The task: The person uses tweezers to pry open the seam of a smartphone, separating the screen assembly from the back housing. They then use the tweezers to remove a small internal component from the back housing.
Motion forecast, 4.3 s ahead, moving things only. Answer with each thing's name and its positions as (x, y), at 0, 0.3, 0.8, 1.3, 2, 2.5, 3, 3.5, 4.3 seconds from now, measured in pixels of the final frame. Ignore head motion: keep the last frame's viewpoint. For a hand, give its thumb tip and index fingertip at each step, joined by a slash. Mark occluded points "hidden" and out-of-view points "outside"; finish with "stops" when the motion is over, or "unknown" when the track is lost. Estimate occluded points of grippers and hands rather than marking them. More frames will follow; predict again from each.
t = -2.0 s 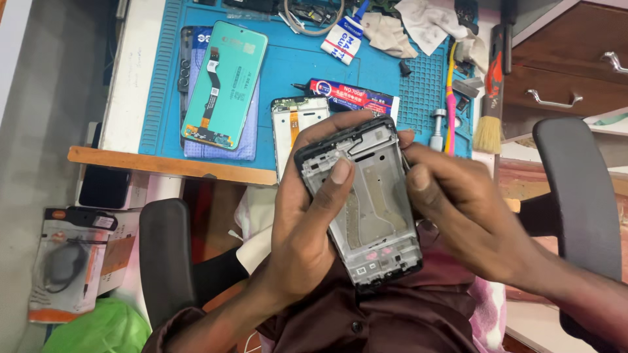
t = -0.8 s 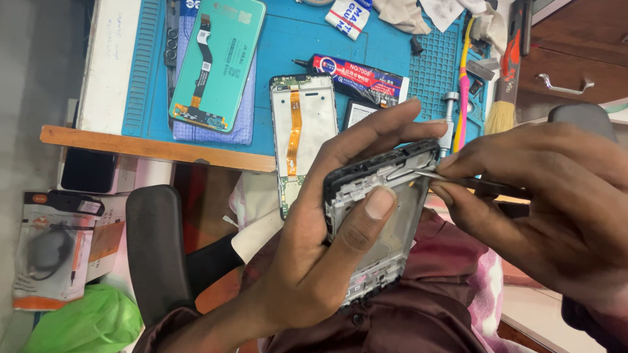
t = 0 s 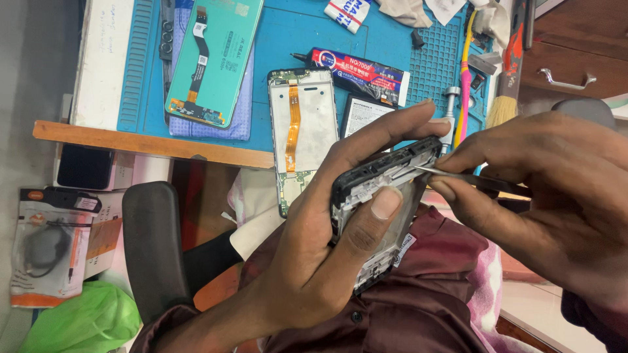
black and silver phone frame: (382, 216) (380, 217) (380, 222) (378, 229) (374, 231) (375, 230) (363, 224) (365, 236) (369, 231)
metal tweezers: (469, 179) (469, 177) (464, 177) (455, 179) (452, 177) (463, 181) (469, 164) stops
left hand: (386, 197)/(402, 127) (384, 194)/(401, 125) (386, 190)/(398, 123) (382, 185)/(403, 129) (380, 187)/(406, 136) (381, 197)/(404, 145) (369, 190)/(393, 130) (381, 169)/(406, 125) (394, 175)/(411, 126)
right hand: (445, 190)/(453, 160) (446, 186)/(454, 158) (442, 177)/(458, 150) (432, 169)/(452, 149) (427, 169)/(449, 153) (424, 176)/(459, 158) (464, 170)/(490, 136) (451, 174)/(452, 154) (469, 191)/(439, 163)

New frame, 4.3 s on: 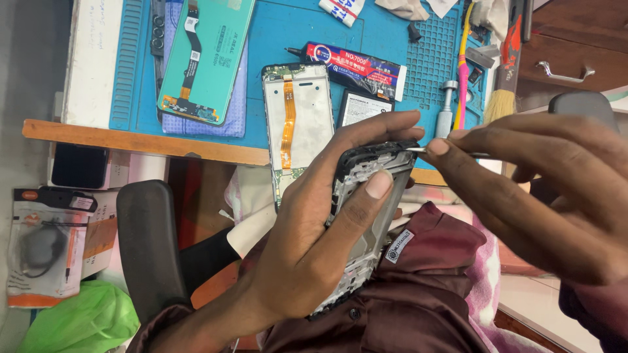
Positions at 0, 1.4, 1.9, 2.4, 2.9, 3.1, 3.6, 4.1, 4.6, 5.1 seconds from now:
black and silver phone frame: (363, 227) (358, 232) (356, 234) (356, 233) (354, 230) (353, 230) (352, 230) (353, 234) stops
metal tweezers: (469, 154) (470, 148) (476, 147) (473, 152) (481, 149) (480, 149) (477, 152) (458, 150) (477, 153) (472, 155)
left hand: (387, 170)/(405, 120) (396, 175)/(423, 146) (397, 177)/(418, 152) (388, 185)/(418, 151) (393, 173)/(416, 148) (381, 179)/(416, 149) (382, 177)/(415, 147) (374, 167)/(404, 130) (383, 176)/(412, 136) (375, 166)/(408, 133)
right hand: (467, 186)/(436, 157) (453, 179)/(442, 154) (470, 198)/(432, 166) (476, 191)/(423, 159) (480, 197)/(436, 163) (484, 193)/(431, 158) (481, 179)/(428, 157) (480, 160)/(421, 151) (469, 190)/(423, 164) (476, 175)/(426, 154)

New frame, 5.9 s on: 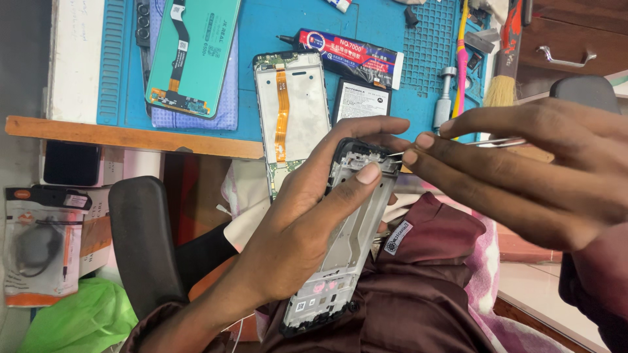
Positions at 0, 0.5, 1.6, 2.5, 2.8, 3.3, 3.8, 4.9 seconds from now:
black and silver phone frame: (344, 233) (345, 236) (343, 239) (351, 233) (346, 228) (347, 227) (347, 226) (343, 210)
metal tweezers: (457, 147) (462, 144) (508, 120) (500, 117) (482, 124) (474, 127) (497, 119) (410, 131)
left hand: (380, 161)/(400, 132) (382, 176)/(415, 145) (381, 174)/(406, 148) (381, 167)/(408, 137) (373, 160)/(398, 128) (376, 156)/(400, 128) (377, 158)/(399, 127) (373, 150)/(396, 117)
right hand: (469, 179)/(414, 153) (460, 183)/(417, 159) (447, 167)/(419, 151) (442, 149)/(431, 140) (439, 138)/(425, 130) (433, 138)/(425, 130) (457, 135)/(433, 126) (425, 126)/(415, 122)

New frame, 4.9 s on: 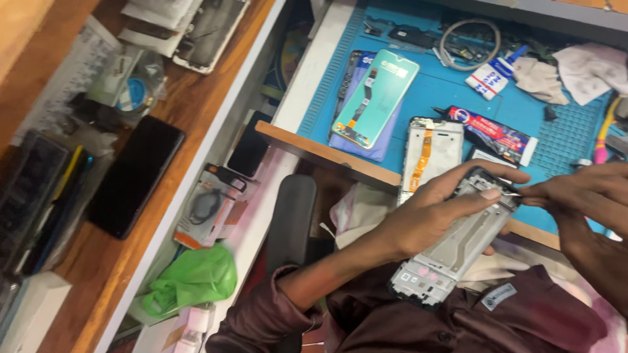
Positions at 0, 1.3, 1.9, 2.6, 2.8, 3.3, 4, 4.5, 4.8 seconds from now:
black and silver phone frame: (454, 236) (479, 242) (481, 243) (484, 244) (485, 244) (489, 243) (494, 241) stops
metal tweezers: (525, 197) (537, 205) (539, 208) (538, 210) (539, 211) (544, 213) (546, 217) (553, 224) (556, 231)
thin black strip: hidden hidden hidden hidden hidden (518, 217) (518, 220) (522, 224) (524, 229)
left hand: (497, 193)/(518, 178) (508, 200)/(523, 188) (503, 200)/(520, 187) (508, 200)/(530, 191) (510, 201)/(530, 192) (512, 201)/(535, 192) (513, 198)/(534, 189) (516, 200)/(540, 189) (513, 199)/(539, 191)
right hand: (540, 197)/(532, 190) (551, 205)/(543, 190) (546, 204)/(541, 195) (553, 200)/(543, 197) (558, 200)/(546, 196) (567, 204)/(553, 199) (572, 209)/(557, 203) (571, 211)/(566, 213) (575, 213)/(567, 219)

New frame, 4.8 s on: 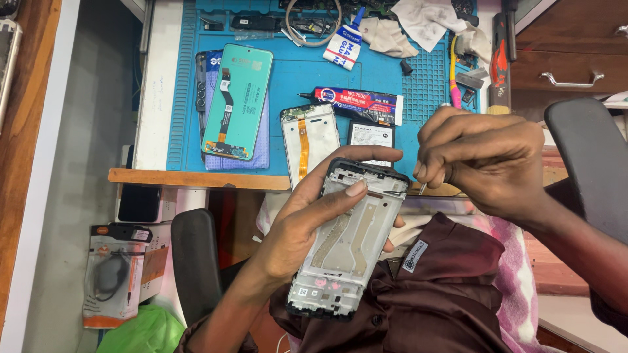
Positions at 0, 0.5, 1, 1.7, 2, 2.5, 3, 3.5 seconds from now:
black and silver phone frame: (347, 238) (345, 229) (351, 233) (355, 239) (369, 240) (424, 203) (430, 165) (435, 165)
metal tweezers: (425, 185) (415, 183) (410, 181) (433, 157) (440, 151) (502, 113) (513, 101) (483, 106)
thin black strip: (399, 193) (399, 188) (406, 179) (416, 167) (426, 166) (460, 129) (478, 109) (457, 116)
left hand: (359, 181)/(391, 157) (357, 178)/(379, 153) (371, 187)/(395, 159) (373, 180)/(380, 136) (387, 174)/(382, 131) (433, 152)/(410, 106) (434, 123)/(421, 96) (345, 106)/(321, 77)
right hand: (436, 161)/(426, 172) (437, 160)/(421, 165) (427, 168)/(421, 164) (438, 158)/(432, 145) (449, 149)/(441, 134) (515, 117)/(506, 101) (522, 107)/(513, 91) (493, 111)/(486, 97)

